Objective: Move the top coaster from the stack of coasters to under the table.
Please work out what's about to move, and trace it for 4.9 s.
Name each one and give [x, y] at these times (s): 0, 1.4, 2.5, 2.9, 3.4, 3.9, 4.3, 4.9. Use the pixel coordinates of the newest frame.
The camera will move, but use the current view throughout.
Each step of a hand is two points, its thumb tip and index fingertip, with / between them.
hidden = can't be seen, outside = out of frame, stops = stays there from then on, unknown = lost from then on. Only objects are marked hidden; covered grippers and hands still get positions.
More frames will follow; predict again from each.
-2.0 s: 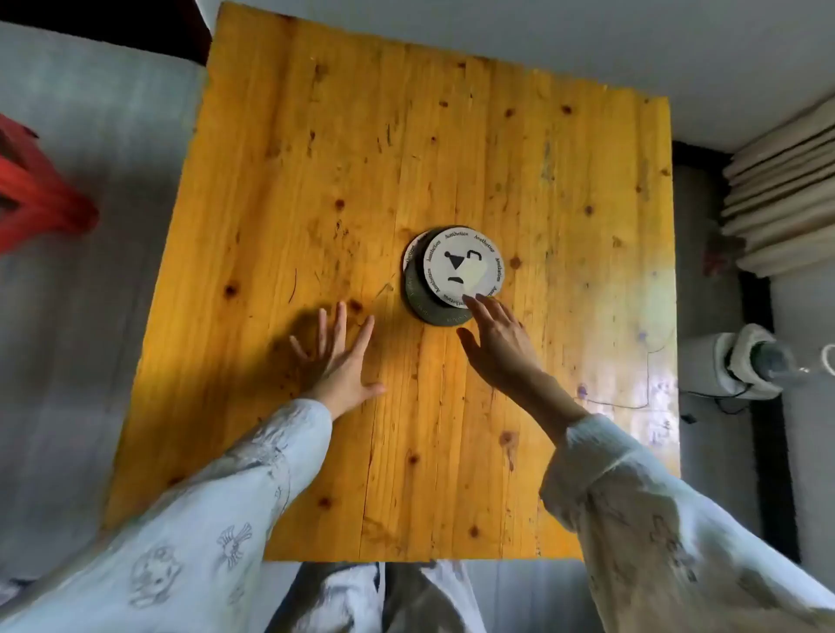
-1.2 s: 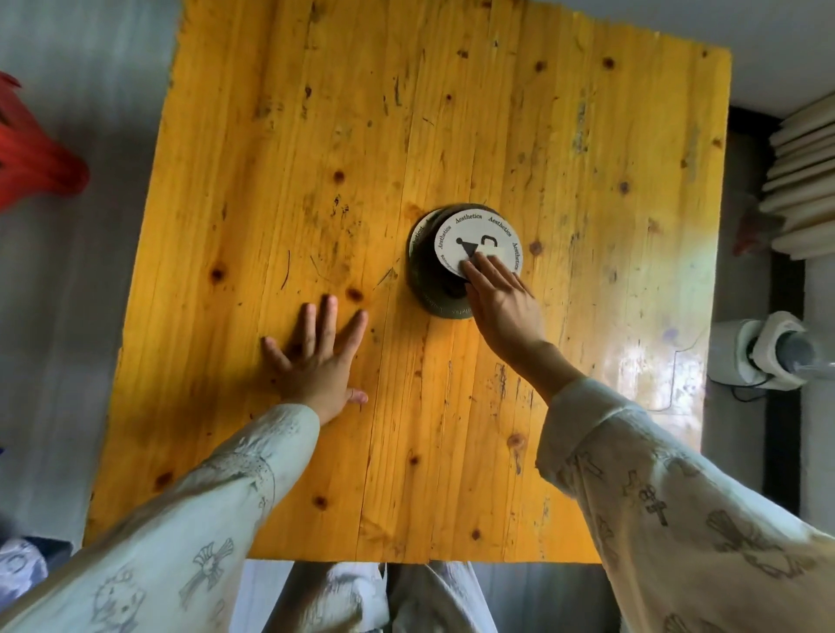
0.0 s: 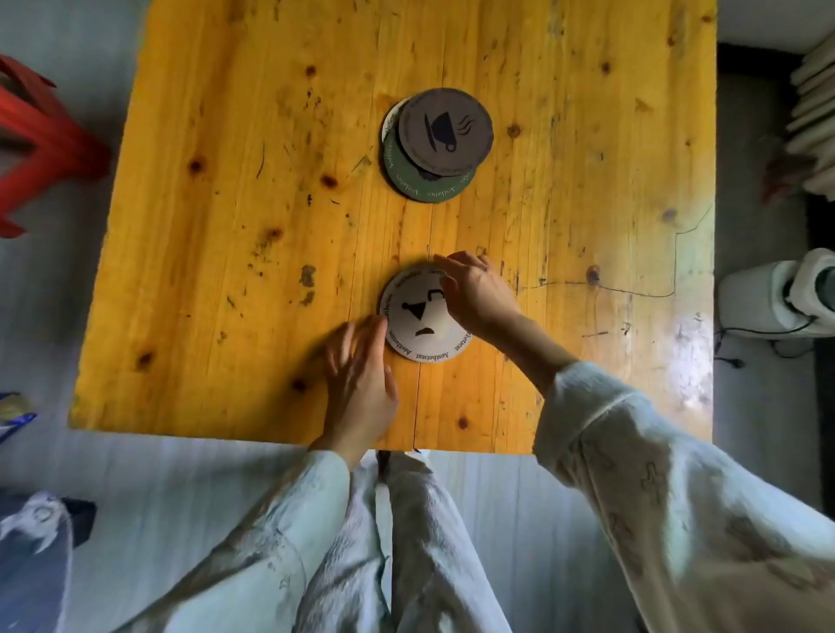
white coaster with teapot drawing: [427, 312] [416, 394] stops
left hand: [387, 362]/[379, 313] [368, 409]/[389, 357] [599, 422]/[614, 390] outside outside outside outside [587, 225]/[520, 227]
right hand: [447, 278]/[436, 255] [463, 381]/[459, 366] [757, 501]/[726, 474] outside outside outside outside [604, 113]/[569, 114]

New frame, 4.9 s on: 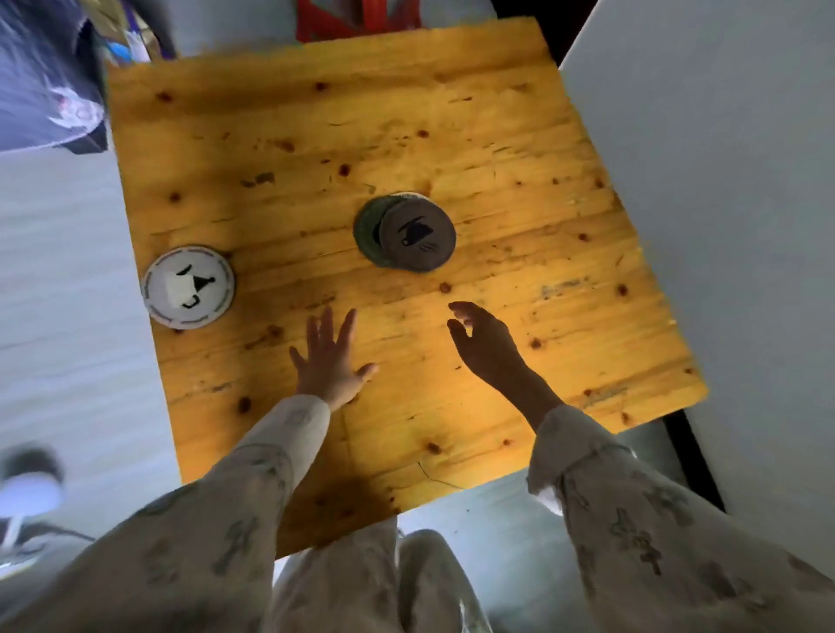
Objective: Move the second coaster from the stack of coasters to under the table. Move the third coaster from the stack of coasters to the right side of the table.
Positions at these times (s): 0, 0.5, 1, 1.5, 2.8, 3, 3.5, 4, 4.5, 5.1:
brown coaster with steaming cup drawing: [417, 234] [414, 229] [418, 313] [449, 387] [460, 425] [464, 429] [469, 435] stops
green coaster with dotted teapot drawing: [384, 231] [384, 231] [384, 231] [384, 231] [384, 231] [384, 231] [384, 231] [384, 231] [393, 231] [418, 247]
left hand: [376, 361]/[351, 306] [358, 364]/[325, 287] [358, 361]/[324, 287] [402, 369]/[404, 315] [426, 451]/[419, 414] [432, 451]/[426, 423] [433, 458]/[432, 428] [408, 360]/[377, 299] [396, 350]/[363, 271] [396, 350]/[362, 268]
right hand: [450, 321]/[449, 304] [408, 270]/[407, 229] [454, 364]/[427, 336] [486, 420]/[480, 396] [508, 415]/[490, 417] [507, 416]/[489, 410] [514, 421]/[503, 434] [467, 321]/[465, 306] [387, 274]/[379, 230] [454, 277]/[435, 266]

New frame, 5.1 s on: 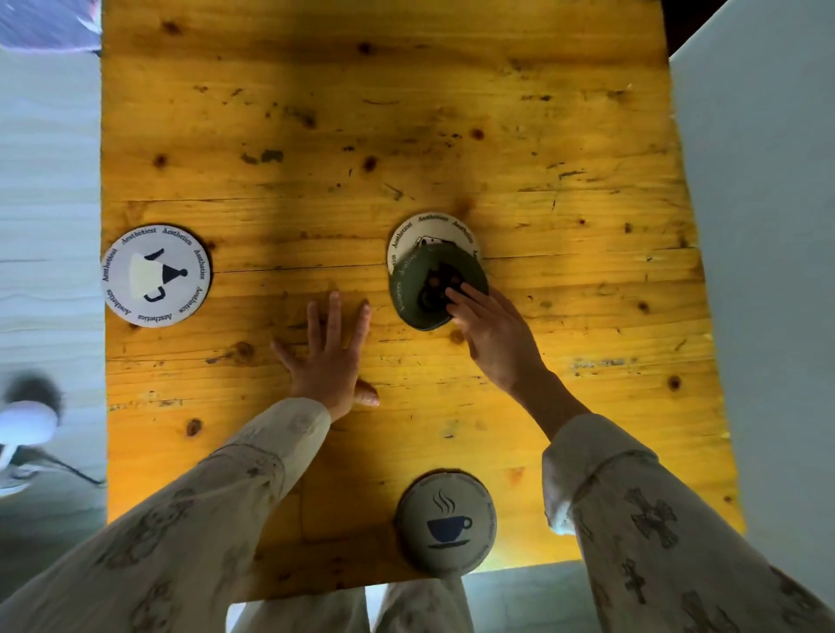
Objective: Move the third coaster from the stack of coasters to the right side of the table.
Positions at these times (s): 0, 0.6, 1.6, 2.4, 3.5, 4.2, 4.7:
green coaster with dotted teapot drawing: [438, 285] [546, 332] [639, 259] [658, 252] stops
left hand: [384, 401]/[364, 298] [538, 390]/[507, 319] [609, 284]/[614, 236] [619, 272]/[642, 219] [399, 454]/[385, 405] outside outside
right hand: [473, 329]/[454, 310] [567, 380]/[564, 350] [624, 371]/[634, 335] [625, 371]/[633, 337] [491, 426]/[508, 376] outside outside

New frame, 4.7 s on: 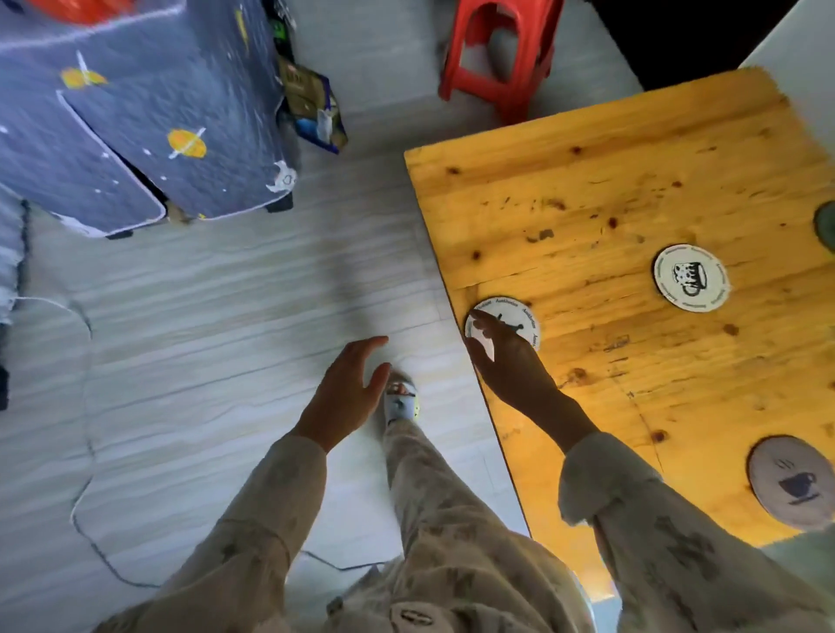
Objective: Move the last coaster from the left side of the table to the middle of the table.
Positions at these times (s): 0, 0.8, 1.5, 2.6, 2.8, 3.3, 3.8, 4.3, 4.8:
cream coaster with spotted mug drawing: [691, 277] [691, 277] [691, 277] [695, 276] [696, 269] [624, 191] [599, 176] [605, 145] [617, 129]
left hand: [385, 361]/[383, 330] [391, 43]/[406, 35] [543, 67]/[564, 75] [590, 172]/[656, 169] [590, 172]/[656, 169] [591, 172]/[657, 170] [583, 152]/[622, 150] [586, 125]/[617, 120] [591, 116]/[626, 106]
right hand: [468, 339]/[472, 309] [462, 73]/[489, 62] [568, 127]/[603, 135] [665, 249]/[697, 271] [673, 248]/[679, 263] [610, 170]/[607, 186] [617, 187]/[617, 204] [607, 157]/[612, 179] [623, 139]/[624, 154]

